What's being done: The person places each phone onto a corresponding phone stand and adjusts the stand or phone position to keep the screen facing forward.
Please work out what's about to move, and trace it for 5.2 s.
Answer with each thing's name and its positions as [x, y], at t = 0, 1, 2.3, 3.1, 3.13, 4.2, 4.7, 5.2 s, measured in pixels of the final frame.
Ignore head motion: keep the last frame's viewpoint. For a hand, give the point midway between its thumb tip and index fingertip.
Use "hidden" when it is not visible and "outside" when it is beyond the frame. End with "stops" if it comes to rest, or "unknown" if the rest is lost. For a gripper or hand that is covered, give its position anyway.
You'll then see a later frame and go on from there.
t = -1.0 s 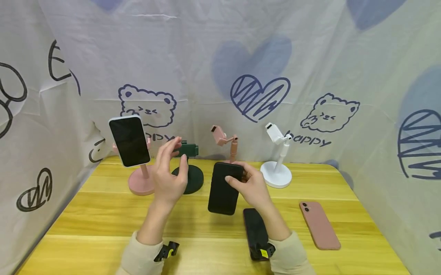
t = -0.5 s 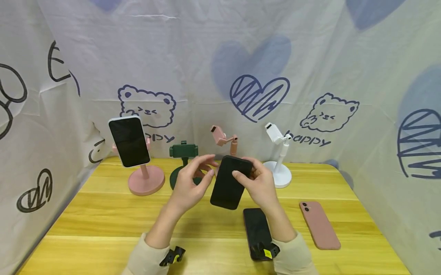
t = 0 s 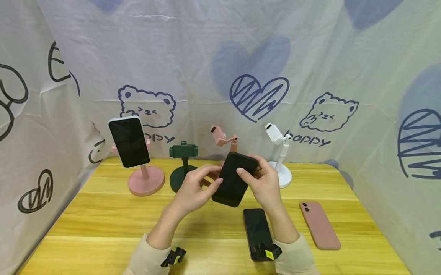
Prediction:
black phone: [234, 180] [223, 169] [224, 166] [217, 142] [216, 141] [189, 123] stops
left hand: [222, 174] [210, 167] [174, 148] stops
right hand: [239, 162] [227, 169] [228, 169] [221, 147] [220, 146] [194, 127] stops

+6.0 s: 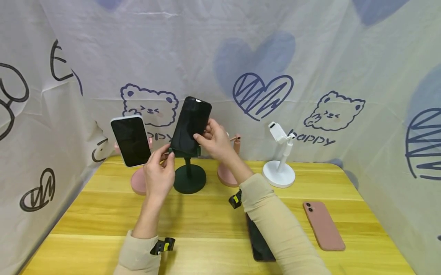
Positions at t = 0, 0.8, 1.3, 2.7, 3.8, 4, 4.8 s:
black phone: [191, 125] [184, 129] [183, 129] [186, 133] [185, 144] [185, 145] [184, 148]
right hand: [196, 130] [192, 128] [194, 119] [195, 125] [195, 135] [196, 137] [196, 140]

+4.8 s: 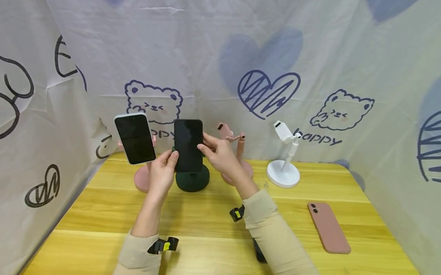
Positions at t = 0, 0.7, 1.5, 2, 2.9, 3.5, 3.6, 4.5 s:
pink phone stand: [240, 153] [240, 153] [240, 153] [237, 156] [235, 161] [232, 166] stops
left hand: [178, 149] [179, 149] [179, 149] [179, 150] [180, 150] [179, 151] [179, 151] [204, 143]
right hand: [199, 138] [208, 142] [243, 135] [239, 139] [236, 144] [234, 147] stops

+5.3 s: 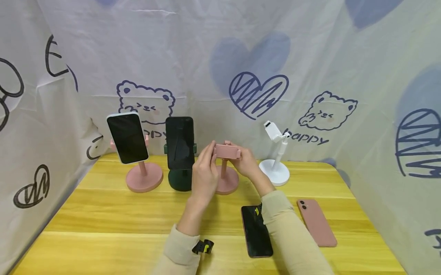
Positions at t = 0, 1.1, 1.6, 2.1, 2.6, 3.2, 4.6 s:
pink phone stand: [225, 166] [224, 165] [224, 165] [224, 166] [223, 165] [225, 166] [227, 151]
purple-edged phone: [256, 231] [256, 231] [256, 231] [256, 231] [256, 231] [256, 227] [256, 177]
left hand: [215, 147] [216, 148] [216, 148] [216, 148] [216, 148] [216, 148] [235, 161]
right hand: [224, 148] [228, 151] [239, 169] [243, 197] [246, 211] [247, 207] [259, 165]

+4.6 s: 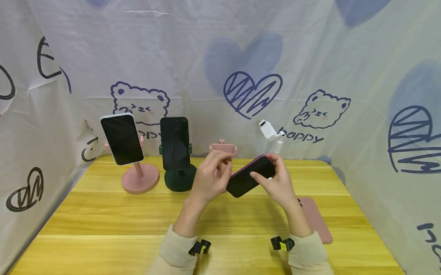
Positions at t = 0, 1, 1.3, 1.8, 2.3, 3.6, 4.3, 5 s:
pink phone stand: [223, 150] [223, 150] [223, 150] [223, 150] [223, 150] [220, 165] stops
purple-edged phone: [250, 176] [252, 173] [251, 166] [244, 158] [244, 158] [241, 121] [231, 126] [232, 127]
left hand: [231, 161] [238, 170] [235, 165] [229, 157] [230, 157] [212, 148] stops
right hand: [255, 164] [259, 159] [263, 154] [245, 164] [243, 165] [239, 129] [232, 133] [231, 132]

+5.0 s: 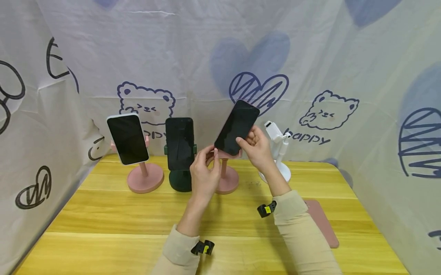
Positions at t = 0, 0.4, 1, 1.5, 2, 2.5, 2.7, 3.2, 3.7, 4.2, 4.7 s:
purple-edged phone: [237, 128] [237, 128] [236, 128] [229, 132] [228, 131] [229, 131] [228, 132] [229, 134] [229, 136] [229, 138] [228, 140]

